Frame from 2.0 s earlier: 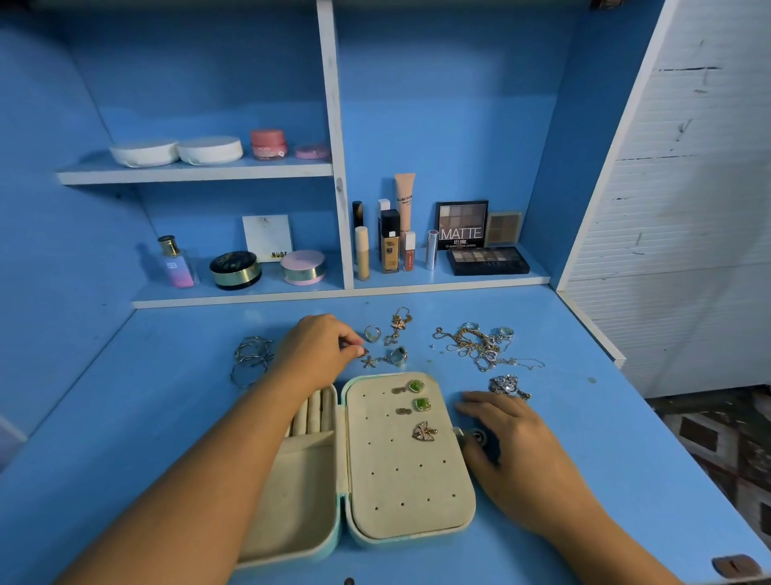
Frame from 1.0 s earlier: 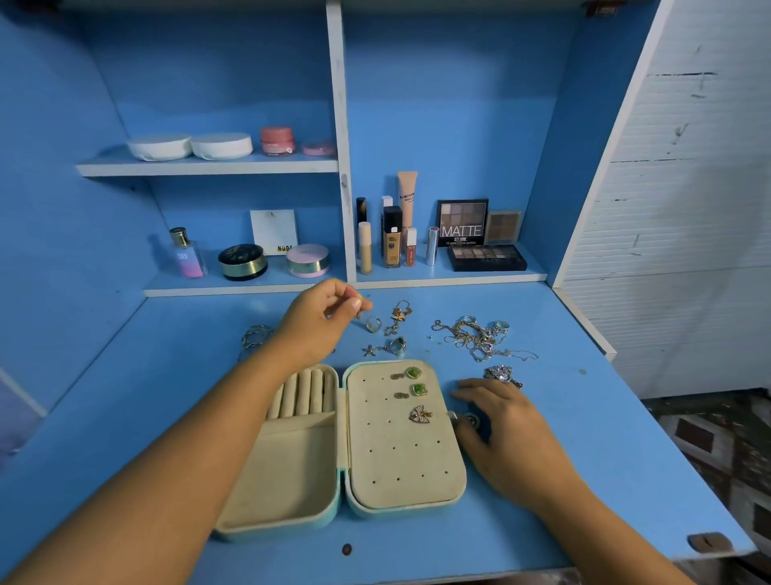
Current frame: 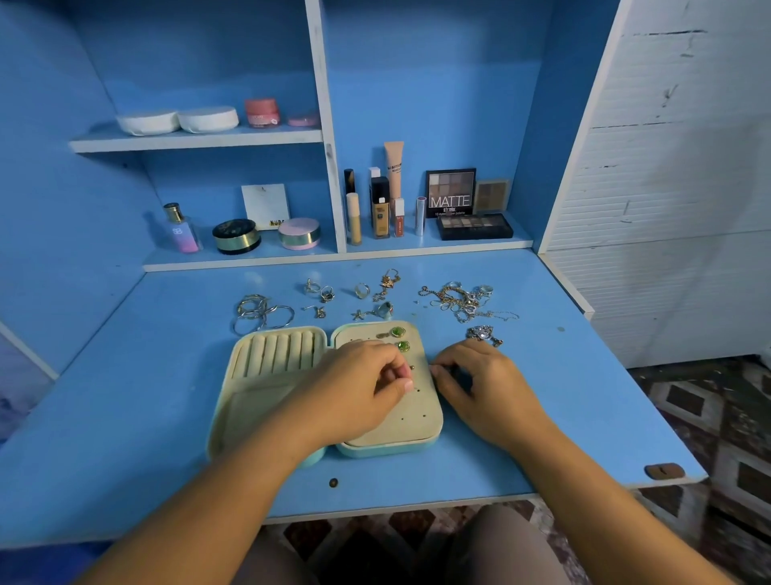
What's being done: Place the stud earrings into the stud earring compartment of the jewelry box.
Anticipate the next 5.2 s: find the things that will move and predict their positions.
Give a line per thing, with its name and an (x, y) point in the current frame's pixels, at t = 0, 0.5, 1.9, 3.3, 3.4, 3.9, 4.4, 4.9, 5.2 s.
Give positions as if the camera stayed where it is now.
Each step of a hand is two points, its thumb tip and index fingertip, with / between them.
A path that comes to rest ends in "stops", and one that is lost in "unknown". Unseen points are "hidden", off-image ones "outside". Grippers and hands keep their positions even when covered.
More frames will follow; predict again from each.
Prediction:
beige perforated earring panel: (400, 404) (400, 404) (400, 404) (336, 340) stops
left hand: (411, 377)/(410, 382) (417, 372)/(414, 380) (431, 444)/(422, 383) (326, 385)/(312, 334) (325, 385)/(312, 334) (326, 385)/(315, 336) stops
right hand: (434, 369)/(434, 374) (436, 369)/(437, 374) (435, 367)/(435, 372) (414, 304)/(411, 301) (414, 303)/(411, 300) (353, 338)/(354, 346) (337, 341)/(332, 344) stops

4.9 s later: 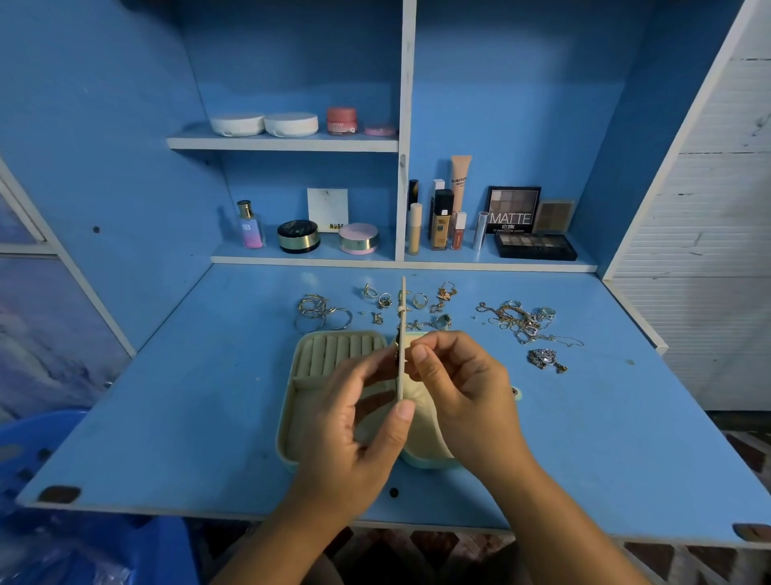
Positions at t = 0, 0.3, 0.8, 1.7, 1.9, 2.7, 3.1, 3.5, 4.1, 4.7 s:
beige perforated earring panel: (401, 351) (403, 351) (407, 350) (415, 356) (424, 368) (452, 394) (459, 397) stops
silver starfish stud earring: (416, 324) (416, 324) (416, 324) (416, 324) (416, 324) (416, 324) (416, 324) (416, 324) (421, 309) (458, 408)
left hand: (403, 393)/(396, 342) (404, 392)/(400, 341) (407, 393)/(401, 344) (420, 399)/(408, 343) (439, 421)/(420, 358) (460, 453)/(443, 411) (441, 398)/(435, 376) (397, 308)/(405, 303) (421, 306)/(419, 309) (460, 408)/(467, 406)
right hand: (417, 352)/(409, 354) (409, 351)/(404, 355) (415, 354)/(408, 350) (433, 350)/(421, 318) (454, 373)/(437, 325) (502, 404)/(496, 374) (500, 401)/(494, 374) (499, 387)/(496, 374) stops

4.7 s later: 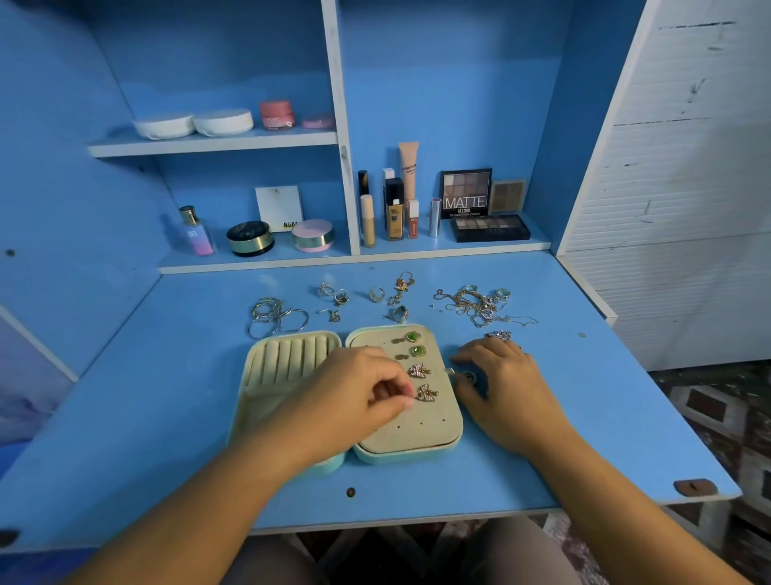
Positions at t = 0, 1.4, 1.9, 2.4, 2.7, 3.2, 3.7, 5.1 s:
beige perforated earring panel: (412, 396) (412, 396) (412, 396) (380, 355) (354, 353) (342, 350) (330, 347) (333, 347)
silver starfish stud earring: (410, 400) (444, 421) (446, 421) (404, 374) hidden hidden hidden hidden
left hand: (412, 400)/(418, 398) (441, 440)/(434, 397) (443, 438)/(440, 404) (403, 403)/(392, 368) (377, 397)/(358, 367) (352, 394)/(342, 358) (341, 397)/(328, 359) (341, 398)/(327, 355)
right hand: (456, 377)/(456, 365) (463, 377)/(455, 368) (453, 373)/(451, 372) (414, 334)/(394, 316) (367, 355)/(354, 311) (415, 333)/(402, 316) (438, 301)/(437, 297) (450, 305)/(443, 300)

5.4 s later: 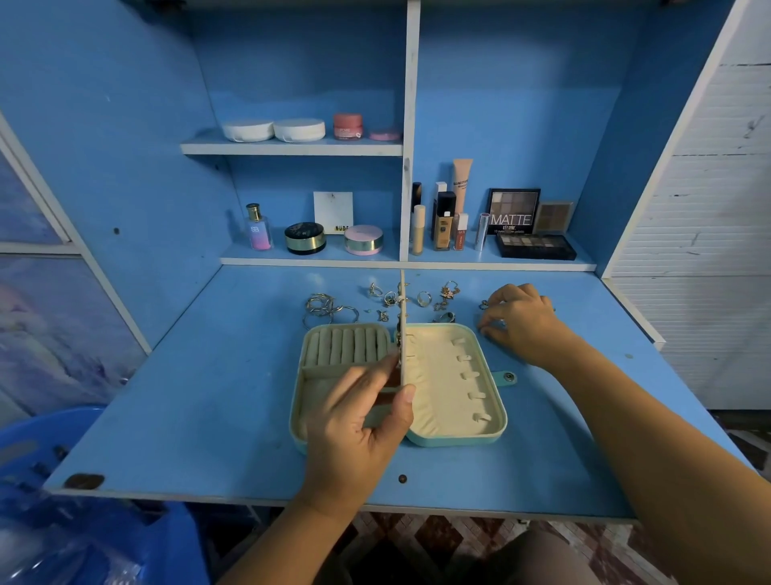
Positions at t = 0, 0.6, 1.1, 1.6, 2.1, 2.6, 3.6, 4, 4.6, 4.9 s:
beige perforated earring panel: (402, 338) (403, 338) (404, 337) (403, 338) (404, 338) (403, 337) (407, 338) (424, 348) (432, 352) (403, 340)
silver starfish stud earring: hidden hidden hidden hidden hidden hidden hidden (435, 365) (450, 362) hidden
left hand: (409, 384)/(400, 345) (408, 383)/(400, 350) (409, 382)/(397, 349) (407, 382)/(399, 351) (408, 380)/(400, 349) (405, 379)/(400, 346) (408, 384)/(404, 349) (432, 396)/(424, 353) (437, 406)/(438, 347) (408, 397)/(396, 339)
right hand: (481, 322)/(477, 321) (453, 378)/(452, 376) (464, 375)/(455, 369) (448, 378)/(444, 373) (434, 353)/(435, 358) (416, 352)/(414, 361) (417, 364)/(413, 356) (458, 363)/(444, 341) (459, 382)/(454, 336) (414, 368)/(407, 334)

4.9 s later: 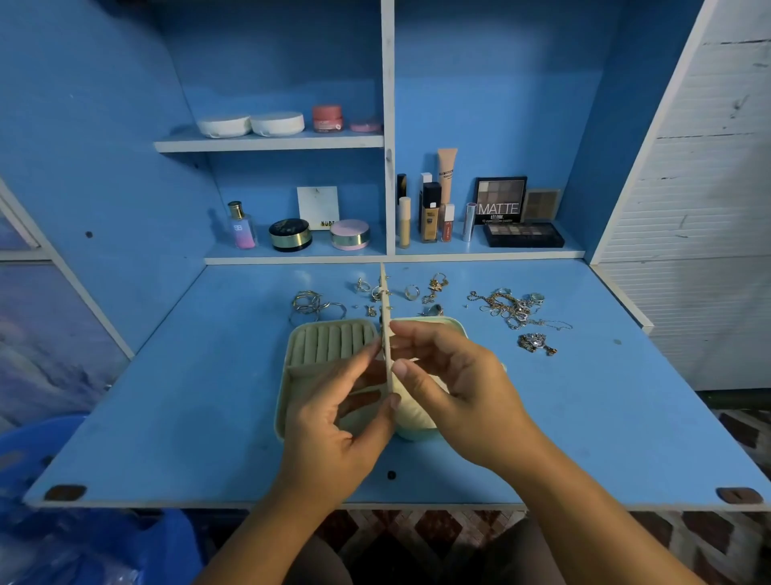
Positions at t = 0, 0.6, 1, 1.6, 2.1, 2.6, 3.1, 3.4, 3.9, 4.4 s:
right hand: (397, 363)/(390, 329) (431, 354)/(429, 355) (479, 298)/(468, 291) (465, 296)/(465, 296) (430, 310)/(428, 319) (406, 351)/(396, 357) (406, 351)/(395, 357) (396, 350)/(389, 351) (393, 348)/(391, 351) (425, 345)/(415, 335)

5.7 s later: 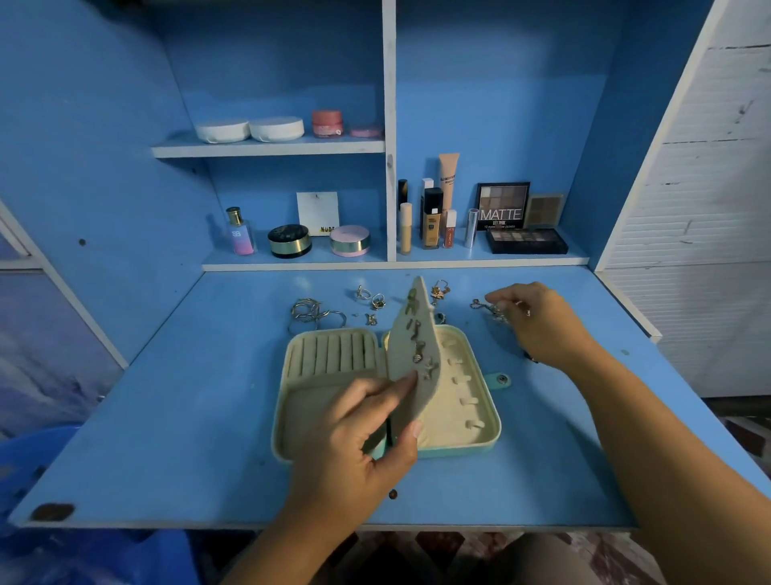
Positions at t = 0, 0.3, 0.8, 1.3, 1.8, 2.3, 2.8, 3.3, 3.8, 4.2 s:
beige perforated earring panel: (413, 356) (440, 382) (442, 396) stops
silver starfish stud earring: (371, 318) (371, 318) (371, 318) (371, 318) (371, 318) (371, 317) (376, 298) (433, 384) (447, 420) (458, 431)
left hand: (414, 415)/(411, 369) (437, 433)/(438, 399) (434, 444)/(438, 401) (426, 455)/(440, 419) (375, 336)/(375, 307) (371, 311)/(372, 311) (376, 292)/(374, 297) (435, 386)/(446, 375) (446, 402)/(453, 415) (458, 415)/(454, 431)
right hand: (501, 297)/(486, 299) (475, 347)/(457, 326) (468, 386)/(460, 345) (468, 415)/(461, 371) (482, 367)/(466, 348) (485, 368)/(467, 345) (486, 368)/(469, 347) (495, 373)/(479, 361) (498, 388)/(485, 380) (491, 383)/(482, 376)

